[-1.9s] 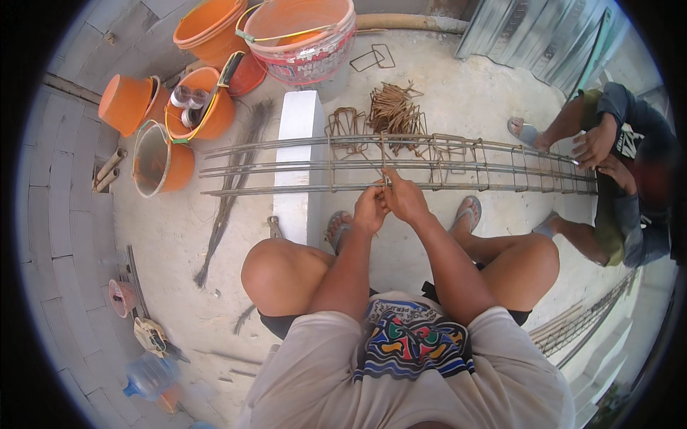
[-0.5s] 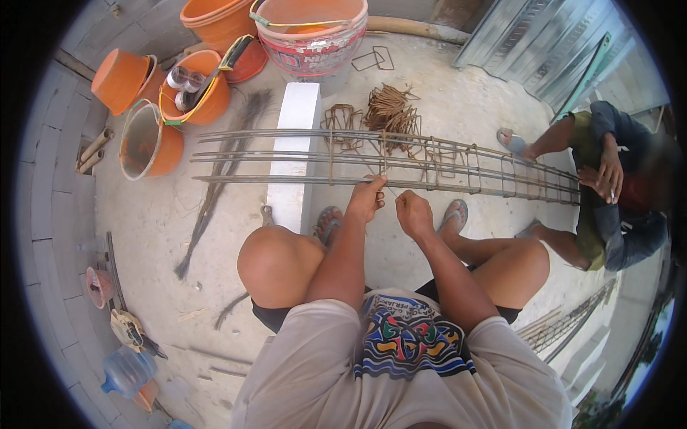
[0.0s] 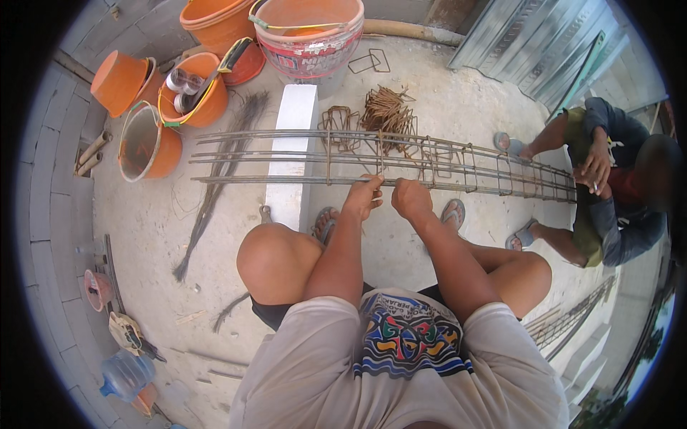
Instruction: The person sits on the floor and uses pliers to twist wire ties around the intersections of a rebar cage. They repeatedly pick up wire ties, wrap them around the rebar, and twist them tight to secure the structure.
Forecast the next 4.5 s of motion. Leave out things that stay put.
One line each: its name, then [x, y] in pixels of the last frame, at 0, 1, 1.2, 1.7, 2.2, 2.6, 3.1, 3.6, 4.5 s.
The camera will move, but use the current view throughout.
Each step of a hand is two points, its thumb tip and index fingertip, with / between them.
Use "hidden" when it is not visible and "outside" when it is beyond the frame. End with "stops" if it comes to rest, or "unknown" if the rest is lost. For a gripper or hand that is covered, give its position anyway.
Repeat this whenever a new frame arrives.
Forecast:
long-handled steel pliers: [265, 216] [273, 237] [265, 238] [384, 94] [419, 189] [411, 187] [407, 190] [413, 196] [402, 217]
thin tie wire strand: [386, 182] hidden hidden [451, 248] [398, 205] [397, 202] [398, 202] [395, 203] [379, 190]
left hand: [381, 178]/[378, 180] [284, 246]/[264, 240] [272, 242]/[259, 242] [423, 152]/[385, 123] [388, 188]/[396, 190] [390, 189]/[399, 191] [390, 191]/[401, 194] [388, 191]/[397, 197] [386, 210]/[379, 183]
right hand: [395, 188]/[399, 193] [421, 263]/[420, 256] [412, 261]/[408, 252] [395, 180]/[393, 145] [438, 207]/[428, 191] [433, 203]/[422, 185] [425, 209]/[426, 204] [421, 211]/[422, 211] [392, 229]/[401, 233]

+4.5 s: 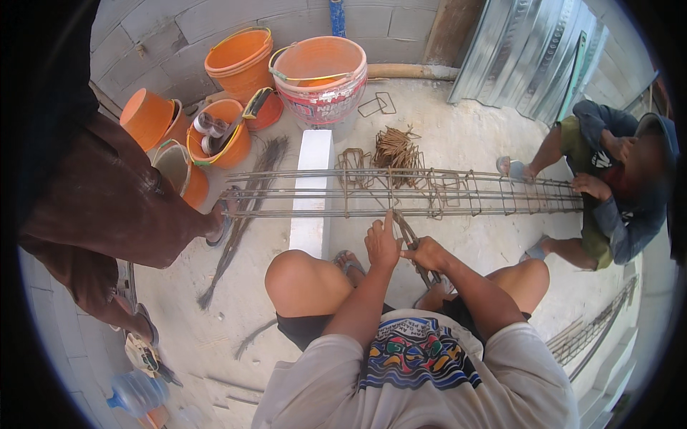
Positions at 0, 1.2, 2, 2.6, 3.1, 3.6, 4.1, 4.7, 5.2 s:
long-handled steel pliers: [411, 242] [433, 235] [438, 240] [436, 238] [433, 247] [410, 246] [414, 260] [461, 193] [458, 194]
thin tie wire strand: [390, 221] hidden hidden hidden hidden [392, 219] [389, 233] [392, 209] [392, 191]
left hand: [397, 238]/[389, 214] [422, 232]/[426, 225] [432, 228]/[435, 221] [429, 239]/[432, 229] [427, 244]/[434, 233] [399, 221]/[374, 215] [394, 237]/[395, 239] [384, 191]/[385, 192] [382, 181]/[382, 184]
right hand: [403, 254]/[411, 257] [431, 255]/[439, 257] [442, 245]/[449, 228] [433, 253]/[440, 247] [428, 258]/[432, 266] [420, 268]/[403, 268] [431, 277]/[425, 269] [489, 209]/[487, 196] [401, 200]/[396, 196]

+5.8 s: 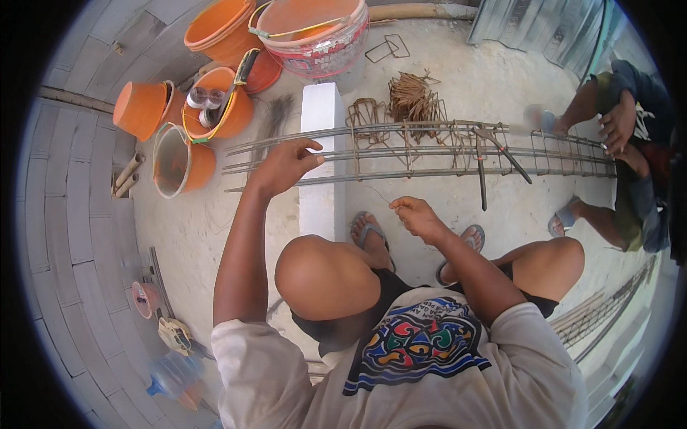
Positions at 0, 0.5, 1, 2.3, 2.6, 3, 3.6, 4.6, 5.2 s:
thin tie wire strand: [386, 201] [374, 181] [360, 181] [361, 181] [359, 179] [361, 179] [364, 180] [364, 164] [365, 179]
left hand: [326, 158]/[322, 149] [359, 173]/[356, 157] [353, 168]/[353, 170] [354, 174]/[352, 161] [353, 180]/[352, 171] [349, 187]/[352, 174] [352, 185]/[350, 171] [361, 182]/[352, 170] [360, 179]/[353, 170]
right hand: [400, 205]/[391, 204] [377, 186]/[373, 182] [365, 188]/[363, 192] [365, 184]/[367, 188] [365, 184]/[367, 189] [367, 186]/[369, 190] [371, 194]/[375, 195] [369, 161]/[373, 158] [372, 186]/[373, 186]

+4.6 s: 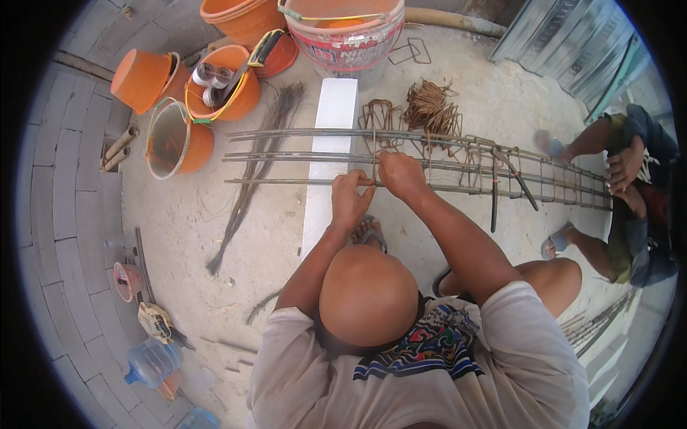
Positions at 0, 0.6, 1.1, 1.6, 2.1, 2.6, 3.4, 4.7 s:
long-handled steel pliers: [502, 172] [502, 172] [502, 172] [499, 177] [503, 184] [421, 190] [401, 162] [405, 217]
thin tie wire strand: [377, 172] [376, 187] [374, 186] [372, 187] [360, 182] [369, 182] [371, 181] hidden
left hand: [371, 189]/[364, 176] [371, 187]/[365, 176] [367, 186]/[364, 177] [373, 189]/[374, 185] [363, 174]/[362, 176] [363, 172]/[365, 178] [367, 175]/[369, 178] [414, 209]/[416, 197]
right hand: [383, 168]/[386, 166] [382, 195]/[383, 195] [379, 185]/[375, 196] [489, 201]/[519, 169] [500, 204]/[502, 201] [444, 201]/[433, 177] [413, 187]/[399, 156] [420, 213]/[420, 189]

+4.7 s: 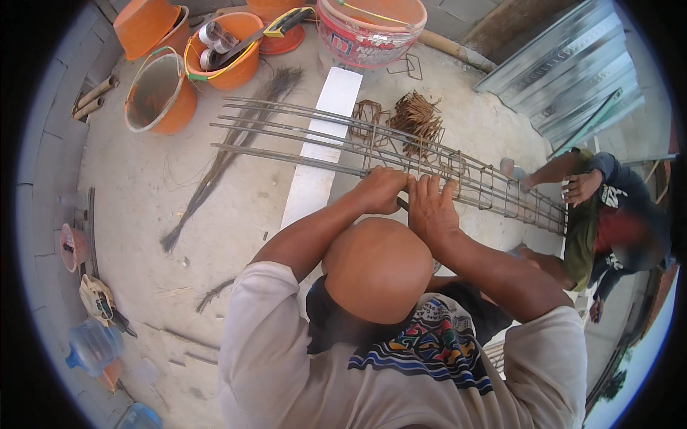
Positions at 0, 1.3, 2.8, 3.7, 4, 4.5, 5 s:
long-handled steel pliers: [400, 201] [401, 200] [404, 223] [352, 184] [289, 218] hidden hidden
thin tie wire strand: hidden hidden hidden [434, 162] [436, 197] [471, 194] [550, 200]
left hand: [399, 201]/[403, 189] [400, 198]/[412, 189] [364, 198]/[362, 191] [340, 163]/[341, 166] [285, 200]/[283, 199] [421, 171]/[408, 140] [544, 174]/[529, 170]
right hand: [411, 201]/[417, 178] [420, 218]/[424, 199] [395, 227]/[386, 226] [439, 165]/[434, 162] [439, 200]/[436, 200] [481, 203]/[480, 194] [552, 223]/[558, 215]

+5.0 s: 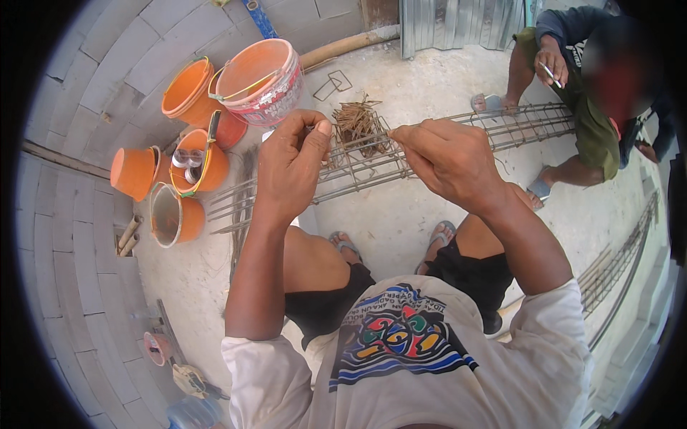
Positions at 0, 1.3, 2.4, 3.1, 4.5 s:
thin tie wire strand: [374, 133] [352, 162] [349, 153] stops
left hand: [327, 124]/[328, 130] [322, 150]/[317, 148] [341, 136]/[343, 143] [338, 132]/[341, 139] [343, 158]/[340, 147]
right hand: [408, 148]/[401, 136] [381, 168]/[381, 167] [354, 158]/[356, 165] [351, 154]/[354, 163] [346, 152]/[353, 159]

